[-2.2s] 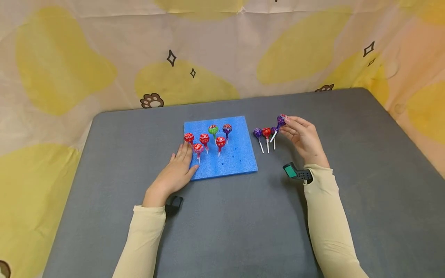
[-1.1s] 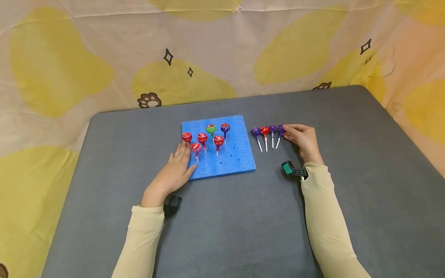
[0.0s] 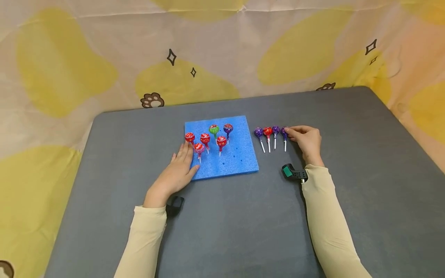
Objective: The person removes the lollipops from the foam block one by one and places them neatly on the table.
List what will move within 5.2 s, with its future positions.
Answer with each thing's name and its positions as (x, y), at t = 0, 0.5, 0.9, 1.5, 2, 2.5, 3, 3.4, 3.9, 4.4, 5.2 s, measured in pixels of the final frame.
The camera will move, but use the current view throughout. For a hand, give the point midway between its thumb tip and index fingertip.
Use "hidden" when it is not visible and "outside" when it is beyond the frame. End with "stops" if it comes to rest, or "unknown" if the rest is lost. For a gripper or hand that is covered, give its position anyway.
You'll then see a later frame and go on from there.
right hand: (285, 128) (285, 128) (287, 127) (287, 121) (266, 122) (240, 116) (235, 120) (231, 124) stops

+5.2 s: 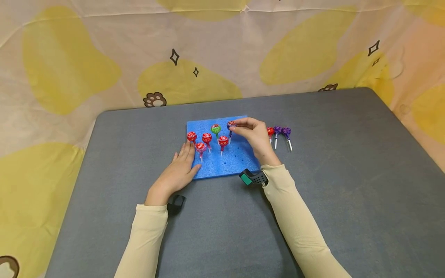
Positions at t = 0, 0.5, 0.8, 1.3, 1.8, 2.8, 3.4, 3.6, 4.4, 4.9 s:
purple lollipop: (231, 128) (234, 126) (237, 124) (249, 120) (258, 118) (285, 116) (301, 124) (302, 129) (295, 134) (294, 135)
right hand: (229, 125) (234, 122) (237, 120) (249, 115) (260, 112) (290, 110) (303, 118) (303, 122) (293, 126) (292, 127)

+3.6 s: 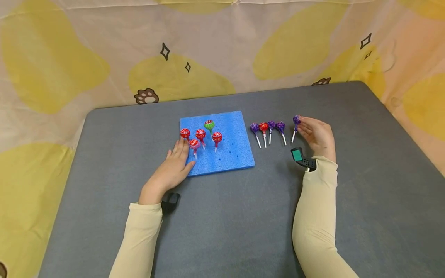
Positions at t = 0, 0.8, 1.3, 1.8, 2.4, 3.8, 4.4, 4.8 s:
purple lollipop: (296, 124) (289, 129) stops
right hand: (297, 117) (287, 121) (286, 122) (288, 123) (288, 124) (235, 122) (221, 132) (217, 135)

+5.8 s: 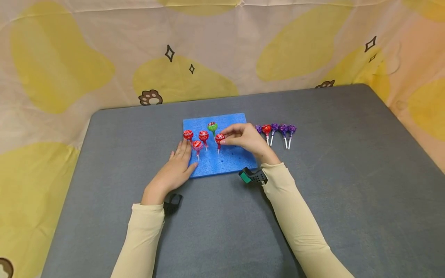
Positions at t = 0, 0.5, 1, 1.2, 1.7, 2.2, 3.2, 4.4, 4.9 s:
red lollipop: (219, 141) (219, 142) (219, 141) (219, 141) (219, 141) (219, 141) (234, 129) (251, 122) (262, 119)
right hand: (218, 139) (219, 140) (219, 140) (219, 140) (218, 139) (218, 138) (233, 126) (252, 119) (263, 117)

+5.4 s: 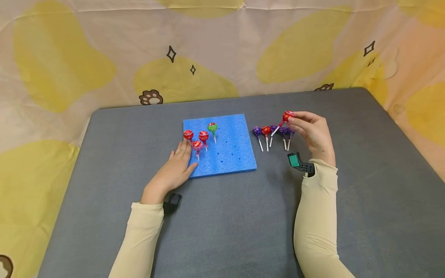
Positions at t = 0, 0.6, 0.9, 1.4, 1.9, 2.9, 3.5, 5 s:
red lollipop: (285, 119) (299, 124) (298, 126) (301, 130) (301, 134) stops
right hand: (286, 116) (301, 119) (301, 122) (303, 125) (302, 129) (297, 130) (299, 132) (256, 123)

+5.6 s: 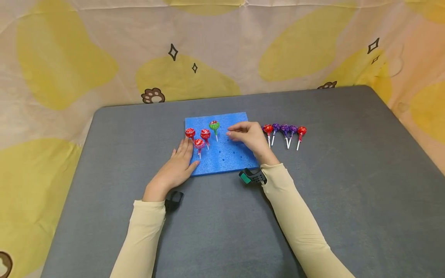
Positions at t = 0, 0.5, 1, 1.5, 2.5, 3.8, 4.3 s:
green lollipop: (215, 127) (215, 127) (215, 128) (215, 128) (225, 125) (275, 141) (273, 145)
right hand: (225, 132) (217, 132) (214, 135) (213, 134) (220, 132) (275, 149) (274, 152)

